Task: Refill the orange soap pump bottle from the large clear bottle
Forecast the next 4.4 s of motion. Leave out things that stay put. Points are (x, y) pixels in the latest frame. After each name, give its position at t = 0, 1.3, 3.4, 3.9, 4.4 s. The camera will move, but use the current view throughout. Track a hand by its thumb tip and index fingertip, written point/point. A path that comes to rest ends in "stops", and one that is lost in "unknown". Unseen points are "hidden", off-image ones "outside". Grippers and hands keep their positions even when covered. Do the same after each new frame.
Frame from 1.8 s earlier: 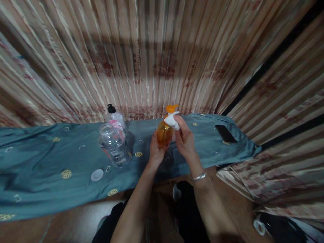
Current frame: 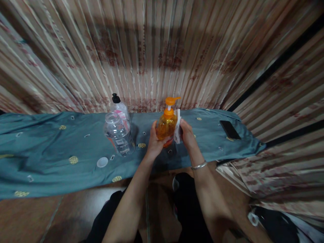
orange soap pump bottle: (167, 126) (165, 129) (155, 130) (149, 122) (150, 123)
white tissue: (178, 127) (176, 129) (167, 142) (163, 151) (171, 144)
left hand: (168, 137)/(159, 122) (161, 139)/(155, 128) (165, 136)/(154, 129) (158, 127)/(145, 121) (158, 130)/(145, 123)
right hand: (178, 119)/(174, 123) (177, 122)/(174, 119) (164, 130)/(162, 136) (161, 139)/(155, 140) (170, 140)/(170, 146)

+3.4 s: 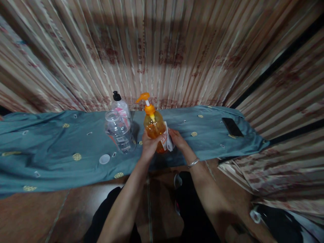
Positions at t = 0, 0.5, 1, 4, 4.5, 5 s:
orange soap pump bottle: (155, 127) (149, 119) (151, 120) hidden (182, 106) (182, 106)
white tissue: (169, 139) (165, 148) (174, 142) (167, 151) stops
left hand: (165, 133)/(155, 126) (158, 124)/(146, 118) (159, 127)/(146, 120) (165, 132)/(161, 128) (155, 149)/(150, 138) (155, 151)/(151, 139)
right hand: (165, 127)/(163, 133) (162, 137)/(156, 137) (170, 138)/(171, 144) unknown

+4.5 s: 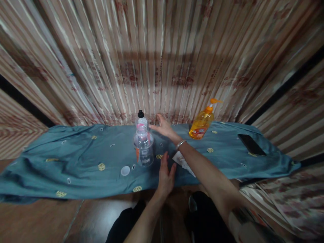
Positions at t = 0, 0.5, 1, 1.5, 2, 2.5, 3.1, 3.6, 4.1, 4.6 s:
small clear bottle with pink label: (142, 124) (145, 123) (178, 142) (173, 154) stops
black bottle cap: (141, 114) (141, 114) (186, 128) (183, 141) (184, 143) (182, 143) stops
left hand: (174, 162)/(168, 152) (173, 165)/(168, 152) (183, 164)/(166, 144) (176, 164)/(163, 146) (176, 167)/(165, 148) (174, 166)/(164, 148) stops
right hand: (148, 127)/(155, 115) (140, 124)/(142, 117) (174, 138)/(181, 131) (174, 144)/(175, 138) (175, 145)/(175, 141) (174, 147)/(175, 139) (174, 146)/(178, 139) (176, 146)/(177, 139) (176, 145)/(178, 139) (178, 147)/(177, 138)

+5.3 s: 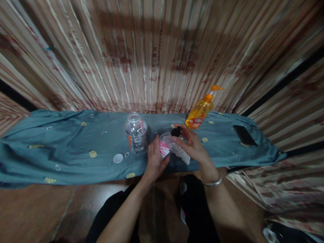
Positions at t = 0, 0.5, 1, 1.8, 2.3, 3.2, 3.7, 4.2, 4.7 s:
white tissue: (183, 155) (183, 155) (183, 155) (183, 155) (183, 155) (178, 151) (178, 152) (175, 152) (171, 153)
small clear bottle with pink label: (166, 144) (167, 144) (167, 144) (167, 143) (168, 143) (166, 142) (168, 141) (170, 140) (177, 138)
black bottle cap: (176, 132) (178, 132) (178, 132) (195, 140) (195, 145) stops
left hand: (166, 155)/(158, 137) (166, 155)/(158, 137) (166, 155)/(159, 137) (166, 155)/(158, 136) (166, 155)/(158, 136) (165, 154)/(155, 135) (168, 154)/(158, 135) (176, 152)/(160, 133) (166, 160)/(155, 142)
right hand: (171, 137)/(173, 126) (173, 137)/(172, 126) (170, 135)/(176, 126) (192, 142)/(192, 139) (191, 145)/(191, 138) (179, 145)/(176, 144) (179, 146)/(175, 142) (168, 160)/(165, 143) (172, 144)/(173, 139)

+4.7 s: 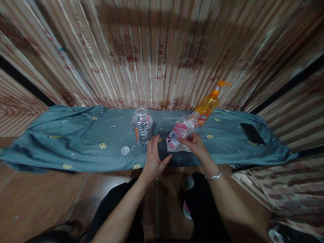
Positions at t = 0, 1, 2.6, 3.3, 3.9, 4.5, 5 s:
small clear bottle with pink label: (181, 132) (181, 132) (187, 129) (184, 127) (180, 128) stops
large clear bottle: (143, 128) (143, 127) (158, 129) (151, 127) (142, 124) stops
left hand: (170, 153)/(159, 135) (152, 143)/(136, 129) (151, 146)/(146, 138) (137, 137)/(138, 132) (125, 130)/(127, 129) (120, 127)/(125, 126) (122, 127)/(124, 125)
right hand: (176, 138)/(178, 134) (174, 143)/(179, 136) (178, 138)/(183, 133) (178, 139)/(183, 133) (175, 139)/(179, 131) (177, 140)/(180, 128) (178, 140)/(180, 128)

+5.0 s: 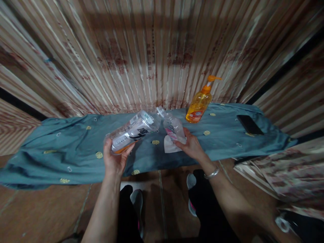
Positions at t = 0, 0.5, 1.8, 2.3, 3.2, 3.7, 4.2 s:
large clear bottle: (134, 132) (132, 132) (129, 131) stops
left hand: (113, 137)/(117, 133) (111, 137)/(116, 132) (107, 136)/(104, 130) (108, 136)/(105, 129) (110, 135)/(103, 129) (111, 136)/(103, 129) (111, 136)/(105, 127)

